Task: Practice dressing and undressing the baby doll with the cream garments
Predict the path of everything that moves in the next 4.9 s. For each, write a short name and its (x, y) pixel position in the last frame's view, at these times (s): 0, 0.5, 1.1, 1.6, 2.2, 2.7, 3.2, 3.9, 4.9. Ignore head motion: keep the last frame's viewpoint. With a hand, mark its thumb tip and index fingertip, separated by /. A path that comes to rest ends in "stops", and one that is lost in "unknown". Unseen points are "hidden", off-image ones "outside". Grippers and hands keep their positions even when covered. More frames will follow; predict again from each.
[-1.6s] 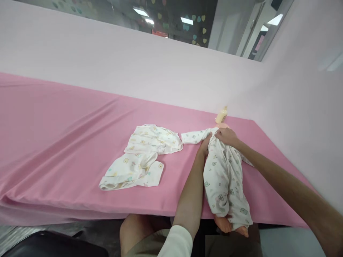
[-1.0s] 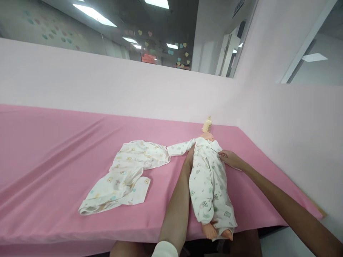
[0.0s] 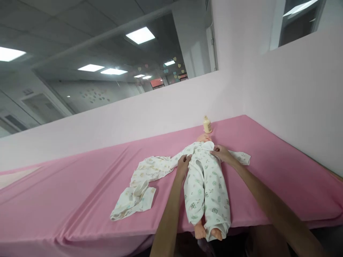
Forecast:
cream baby shirt with green print: (203, 148) (203, 149) (202, 149) (202, 149) (201, 151) (202, 151) (202, 151) (205, 155) (201, 156)
left hand: (191, 154)/(192, 157) (188, 158)/(190, 160) (188, 157)/(189, 159) (186, 154)/(183, 160) (182, 155)/(181, 161) (182, 158)/(183, 163) (182, 165)/(183, 171) (186, 170)/(187, 170) (189, 166)/(191, 164)
right hand: (210, 152)/(214, 152) (213, 152)/(214, 148) (214, 153)/(215, 148) (217, 154)/(219, 156) (186, 167)/(185, 170) (188, 160)/(189, 163) (189, 162)/(190, 164) (229, 164)/(228, 168) (210, 166)/(207, 166)

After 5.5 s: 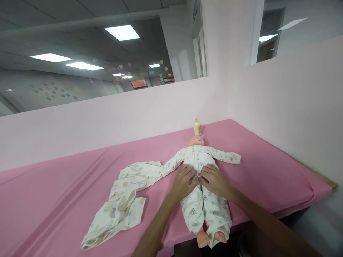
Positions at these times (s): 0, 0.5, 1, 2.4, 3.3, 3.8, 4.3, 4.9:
left hand: (194, 176)/(196, 180) (195, 151)/(197, 150) unknown
right hand: (202, 176)/(202, 182) (195, 147)/(197, 147) (194, 147)/(193, 150) (197, 146)/(197, 148) (196, 145)/(196, 148) (193, 150)/(195, 149) (197, 150)/(195, 150) (194, 148)/(199, 148)

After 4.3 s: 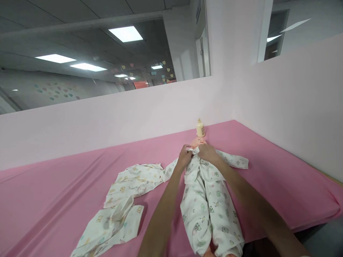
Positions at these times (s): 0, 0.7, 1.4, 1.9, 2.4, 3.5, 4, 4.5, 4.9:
cream baby shirt with green print: (203, 165) (203, 165) (202, 166) (201, 163) (201, 163) (200, 165) (202, 161) (212, 160) (212, 161)
left hand: (191, 153)/(191, 147) (196, 154)/(196, 156) (191, 156)/(190, 157) (193, 162)/(193, 163) (197, 164)/(194, 165) (199, 163)/(195, 166) (183, 157)/(182, 160) (177, 155)/(174, 153) (182, 155)/(182, 155)

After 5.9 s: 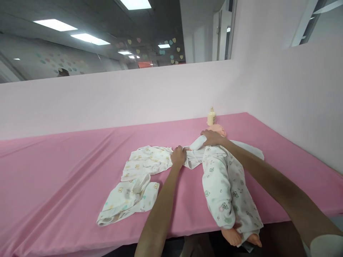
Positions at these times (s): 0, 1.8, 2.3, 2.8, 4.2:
baby doll: (221, 164) (220, 164) (219, 162) (219, 162) (210, 161)
cream baby shirt with green print: (222, 151) (229, 151) (234, 150) (236, 150) (248, 155)
left hand: (183, 149)/(182, 150) (185, 151)/(184, 150) (189, 156)/(187, 155) (190, 157)/(184, 158) (244, 150)/(246, 147)
right hand: (204, 146)/(200, 137) (190, 149)/(189, 143) (264, 146)/(263, 151) (257, 147)/(254, 152) (250, 144)/(252, 149)

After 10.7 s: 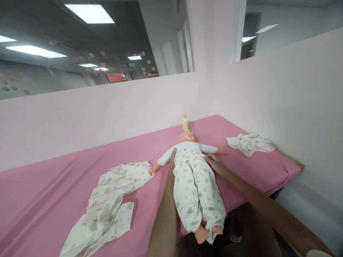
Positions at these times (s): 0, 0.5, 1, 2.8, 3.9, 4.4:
cream baby pants with green print: (197, 188) (197, 189) (197, 190) (202, 200) (204, 201) (205, 203)
right hand: (204, 157)/(206, 161) (202, 161)/(202, 156) (202, 161)/(201, 157) (212, 192)/(208, 176) (211, 196)/(206, 174) (211, 195)/(207, 177)

